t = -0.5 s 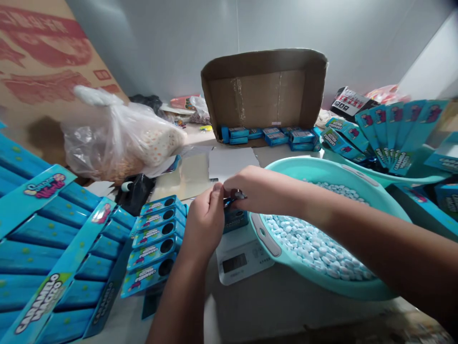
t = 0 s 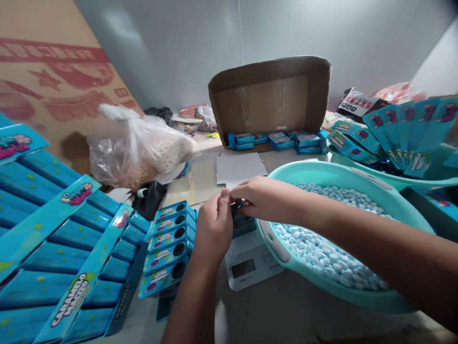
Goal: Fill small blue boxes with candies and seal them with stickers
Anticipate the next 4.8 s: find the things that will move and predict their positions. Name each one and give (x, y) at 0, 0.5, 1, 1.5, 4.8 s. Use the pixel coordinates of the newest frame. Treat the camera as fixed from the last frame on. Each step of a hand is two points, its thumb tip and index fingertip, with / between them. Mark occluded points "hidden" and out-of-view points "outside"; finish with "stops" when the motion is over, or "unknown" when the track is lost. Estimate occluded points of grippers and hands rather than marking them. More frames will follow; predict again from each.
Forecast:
small blue candy box: (241, 222) (241, 222) (241, 222) (241, 222) (168, 293)
left hand: (228, 189)/(237, 205) (232, 191)/(239, 205) (221, 187)/(220, 181) (226, 188)/(211, 175) (192, 299)/(178, 281)
right hand: (238, 210)/(234, 210) (244, 206)/(240, 213) (276, 208)/(279, 207) (284, 222)/(290, 221) (281, 227)/(277, 217)

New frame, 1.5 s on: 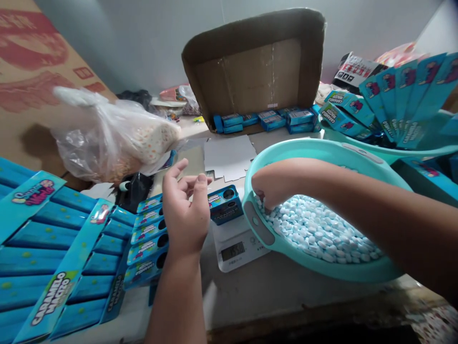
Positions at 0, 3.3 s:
small blue candy box: (224, 205) (158, 280)
left hand: (203, 175)/(187, 161) (180, 285)/(165, 270)
right hand: (272, 205)/(278, 203) (269, 210)/(266, 200)

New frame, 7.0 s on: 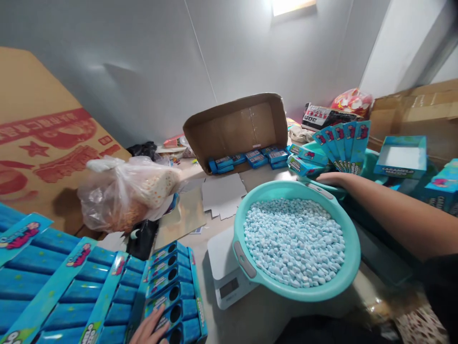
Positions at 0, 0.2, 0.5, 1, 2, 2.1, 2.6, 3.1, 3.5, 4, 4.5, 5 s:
round blue cap: hidden hidden hidden hidden hidden hidden hidden hidden hidden (242, 241) (156, 265) (169, 263)

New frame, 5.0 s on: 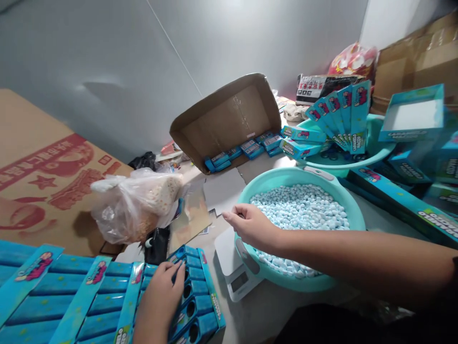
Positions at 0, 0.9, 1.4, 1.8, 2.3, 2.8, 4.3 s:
left hand: (182, 265)/(184, 268) (182, 265)/(183, 261) (185, 270)/(184, 264) (187, 270)/(186, 264) (183, 272)/(184, 262) (182, 266)/(188, 264) (173, 280)/(172, 278)
right hand: (221, 213)/(237, 225) (221, 216)/(239, 227) (220, 219)/(240, 227) (221, 220)/(239, 229) (218, 228)/(237, 236) (219, 226)/(235, 236) (227, 236)/(231, 245)

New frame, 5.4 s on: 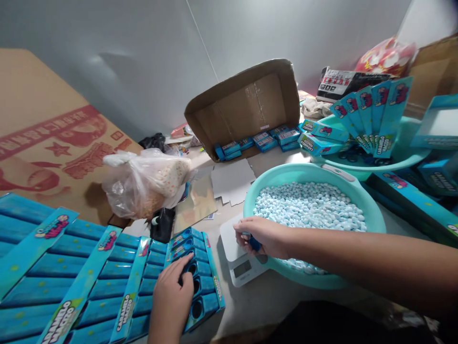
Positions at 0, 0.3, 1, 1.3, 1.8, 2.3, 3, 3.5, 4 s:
round blue cap: hidden hidden (248, 231) (225, 248) (192, 271) (191, 275) (191, 272) stops
round blue cap: hidden hidden hidden (251, 227) (250, 228) (247, 232) (236, 241) (192, 286) (194, 285)
left hand: (187, 270)/(194, 256) (186, 270)/(193, 255) (251, 243)/(253, 239) (203, 264)/(200, 266) (197, 271)/(194, 271) (199, 266)/(199, 272) (235, 246)/(234, 241) (191, 280)/(176, 297) (191, 283)/(188, 265)
right hand: (235, 229)/(241, 236) (235, 231)/(241, 237) (239, 216)/(242, 223) (244, 218)/(244, 223) (241, 219)/(242, 225) (239, 222)/(239, 232) (231, 216)/(224, 238) (236, 208)/(229, 234) (232, 215)/(230, 238)

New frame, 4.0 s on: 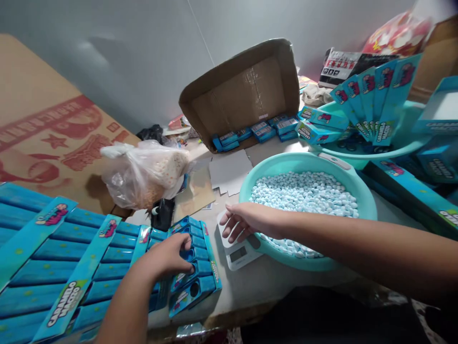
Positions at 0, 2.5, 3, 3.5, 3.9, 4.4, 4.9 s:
left hand: (189, 267)/(185, 251) (199, 264)/(201, 257) (191, 264)/(197, 257) (154, 273)/(174, 258) (157, 272)/(177, 260) (158, 271)/(178, 262) (162, 269)/(179, 262)

